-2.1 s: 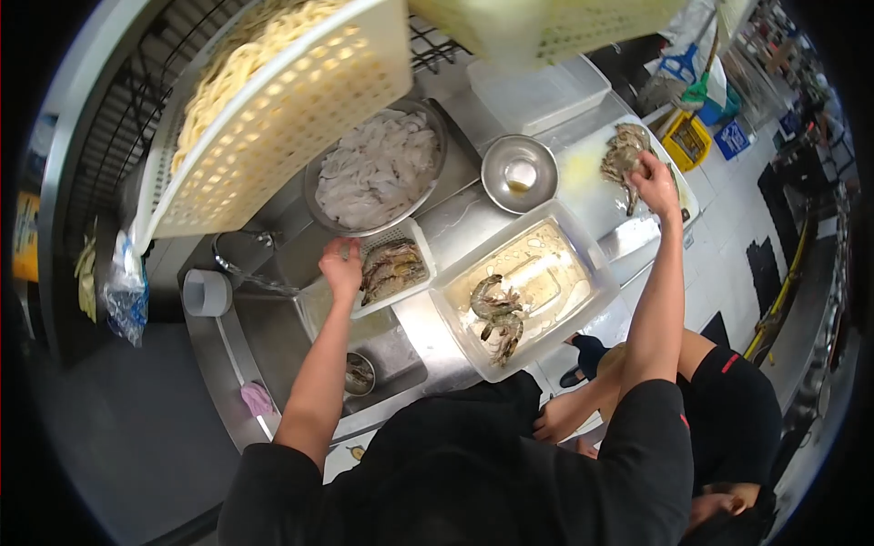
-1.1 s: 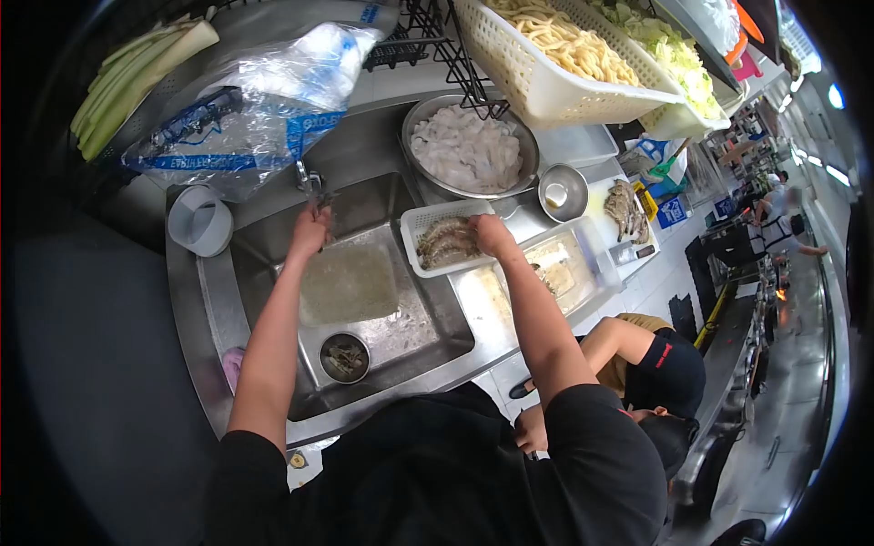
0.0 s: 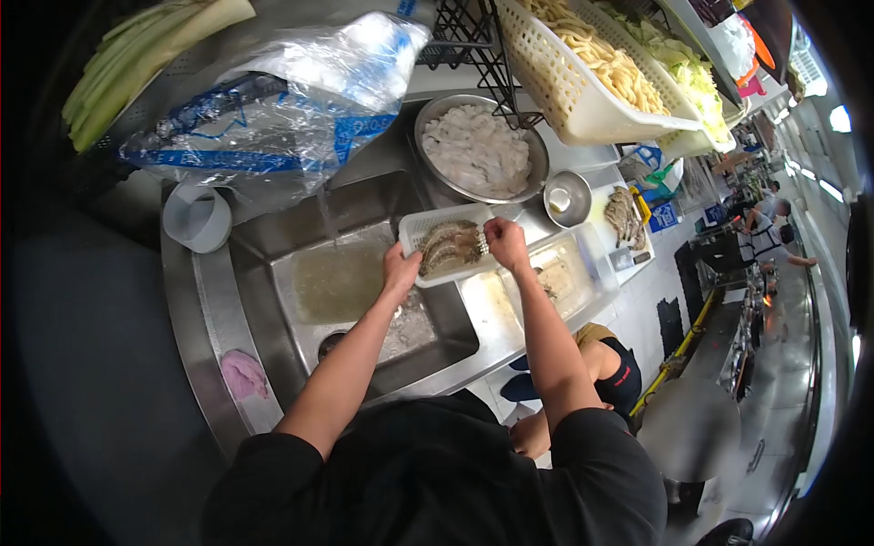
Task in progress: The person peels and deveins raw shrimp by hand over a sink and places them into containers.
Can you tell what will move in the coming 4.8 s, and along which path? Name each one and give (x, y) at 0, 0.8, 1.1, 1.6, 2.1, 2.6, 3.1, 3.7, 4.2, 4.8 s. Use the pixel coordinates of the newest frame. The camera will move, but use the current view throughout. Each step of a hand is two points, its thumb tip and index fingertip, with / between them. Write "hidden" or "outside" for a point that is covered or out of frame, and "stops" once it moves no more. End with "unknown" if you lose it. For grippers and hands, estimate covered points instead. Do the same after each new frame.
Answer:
small white perforated basket with shrimp: (448, 246) (306, 247) (315, 246) (310, 246) (390, 241) (462, 243) (490, 237) (482, 241) stops
raw grey shrimp: hidden hidden hidden hidden hidden (418, 285) (336, 236) (326, 231) (330, 218) (329, 224)
left hand: (419, 252)/(418, 243) (286, 279)/(282, 265) (295, 277)/(292, 263) (286, 281)/(282, 265) (366, 265)/(362, 251) (423, 251)/(422, 253) (323, 216)/(330, 214) (323, 209)/(324, 199) (327, 205)/(322, 198) (326, 212)/(326, 205)
right hand: (489, 230)/(488, 226) (319, 248)/(317, 222) (333, 240)/(338, 213) (317, 244)/(318, 212) (396, 245)/(408, 215) (479, 244)/(486, 221) (447, 231)/(446, 218) (332, 223)/(331, 211) (332, 231)/(330, 220) (390, 291)/(397, 289)

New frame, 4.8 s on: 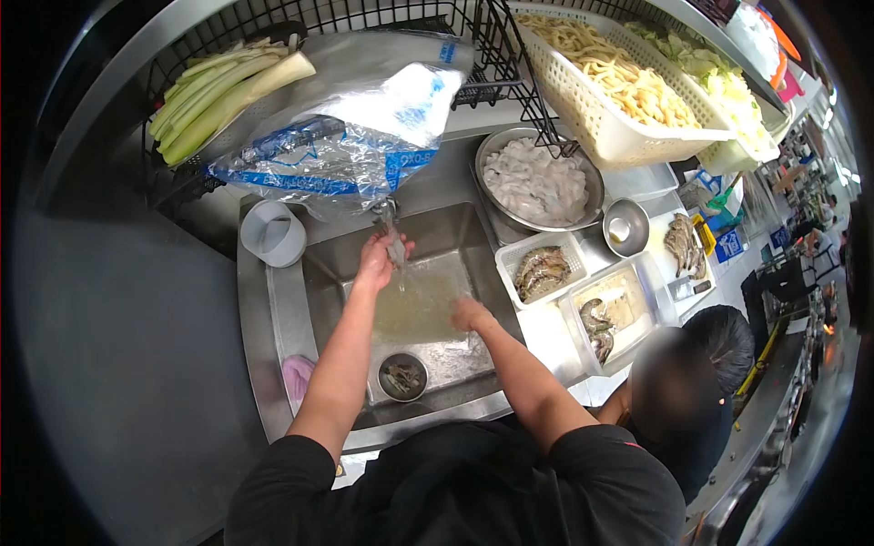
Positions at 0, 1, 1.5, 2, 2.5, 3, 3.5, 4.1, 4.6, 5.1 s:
raw grey shrimp: (396, 248) (382, 261) (389, 261) (387, 258) (383, 254) (386, 251) (379, 250) (378, 248) (383, 245) (521, 271)
left hand: (394, 237)/(394, 231) (388, 251)/(396, 252) (389, 253)/(393, 255) (392, 250)/(394, 254) (385, 246)/(391, 247) (390, 243)/(393, 246) (383, 240)/(389, 240) (382, 232)/(388, 233) (385, 234)/(391, 235) (519, 277)/(521, 265)
right hand: (453, 315)/(459, 313) (399, 253)/(396, 246) (404, 261)/(401, 246) (404, 259)/(403, 248) (401, 251)/(400, 242) (403, 244)/(401, 238) (398, 244)/(397, 236) (396, 239)/(396, 232) (403, 241)/(401, 232) (547, 266)/(545, 259)

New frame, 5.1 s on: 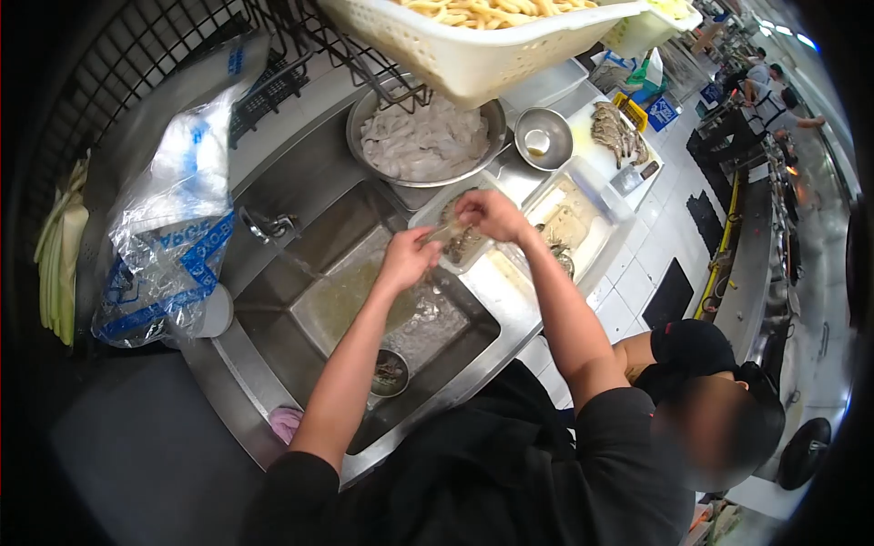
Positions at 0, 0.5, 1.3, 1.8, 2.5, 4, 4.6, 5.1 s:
raw grey shrimp: (444, 231) (493, 230) (540, 243) stops
raw grey shrimp: hidden hidden hidden (615, 137) (521, 150) (303, 285) (302, 275) (308, 277)
left hand: (438, 246)/(437, 231) (465, 204)/(462, 198) (480, 239)/(485, 218) (490, 233)/(495, 216) (440, 224)/(449, 217) (280, 262)/(278, 250) (286, 254)/(280, 245) (303, 272)/(308, 262)
right hand: (465, 222)/(460, 214) (498, 226)/(506, 224) (585, 192)/(582, 198) (613, 148)/(609, 132) (525, 166)/(523, 149) (315, 252)/(315, 253) (308, 274)/(307, 272) (317, 251)/(305, 234)

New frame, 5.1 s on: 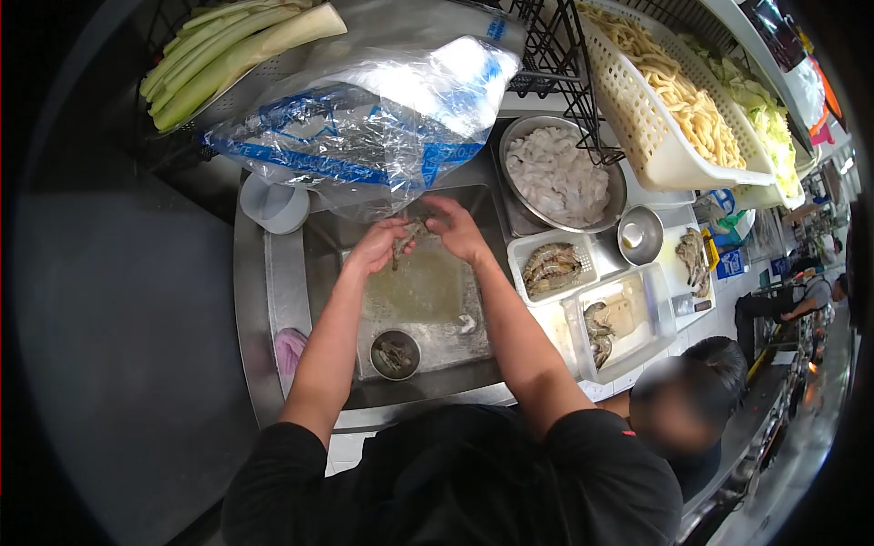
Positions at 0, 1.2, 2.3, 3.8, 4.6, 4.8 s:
raw grey shrimp: (408, 235) (404, 238) (406, 236) (507, 285) (558, 271) (560, 270)
left hand: (406, 228)/(414, 223) (401, 227)/(402, 226) (401, 228)/(398, 223) (499, 258)/(501, 246) (552, 279)/(554, 253) (554, 279)/(552, 255)
right hand: (432, 218)/(430, 198) (409, 233)/(406, 226) (409, 236)/(404, 219) (514, 295)/(513, 293) (567, 275)/(565, 257) (565, 276)/(566, 255)

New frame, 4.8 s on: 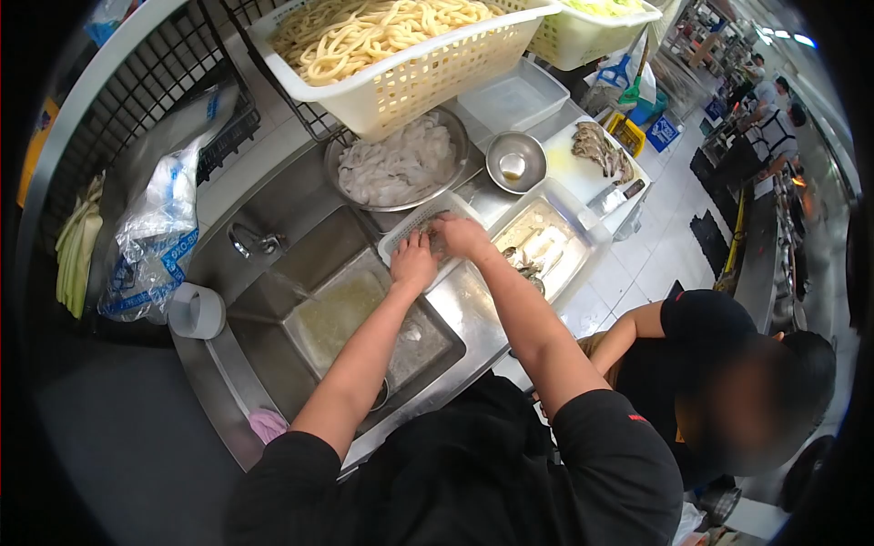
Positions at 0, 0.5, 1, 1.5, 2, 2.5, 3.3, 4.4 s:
raw grey shrimp: hidden hidden hidden hidden hidden (598, 150) (456, 181) (282, 293)
left hand: (436, 255)/(423, 234) (427, 241)/(418, 233) (416, 239)/(414, 232) (420, 234)/(419, 227) (437, 241)/(433, 228) (444, 264)/(441, 248) (266, 259)/(270, 253) (265, 272)/(268, 262)
right hand: (445, 247)/(436, 227) (445, 237)/(444, 218) (435, 230)/(433, 216) (443, 233)/(443, 216) (463, 212)/(465, 208) (591, 162)/(590, 153) (469, 187)/(465, 165) (279, 270)/(278, 265)

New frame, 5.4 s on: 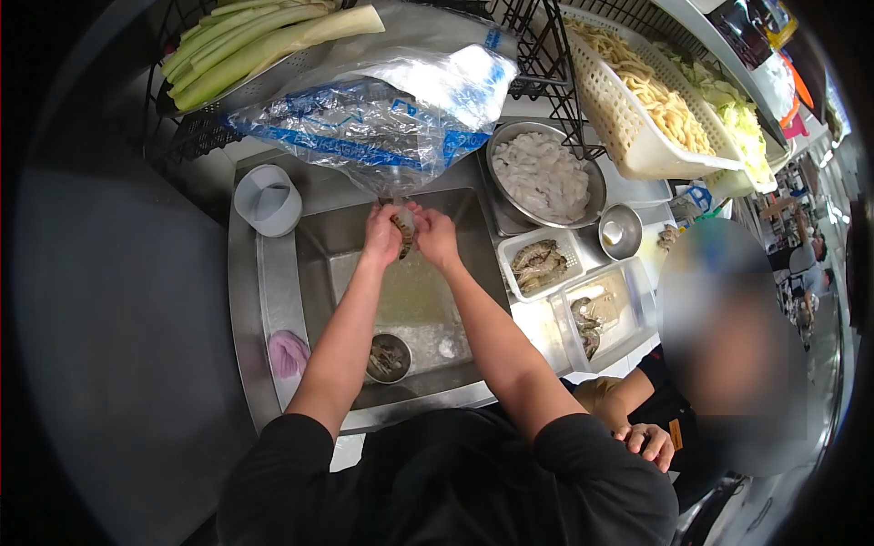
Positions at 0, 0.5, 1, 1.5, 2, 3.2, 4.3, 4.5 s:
raw grey shrimp: (404, 228) (400, 243) (386, 241) (385, 233) (396, 228) (393, 217) stops
left hand: (399, 206)/(398, 197) (406, 230)/(417, 229) (399, 231)/(402, 235) (394, 221)/(396, 227) (397, 225)/(399, 229) (390, 210)/(393, 212) stops
right hand: (417, 218)/(418, 217) (434, 219)/(431, 207) (408, 235)/(404, 225) (404, 239)/(401, 231) (407, 231)/(408, 219) (406, 216)/(403, 206) stops

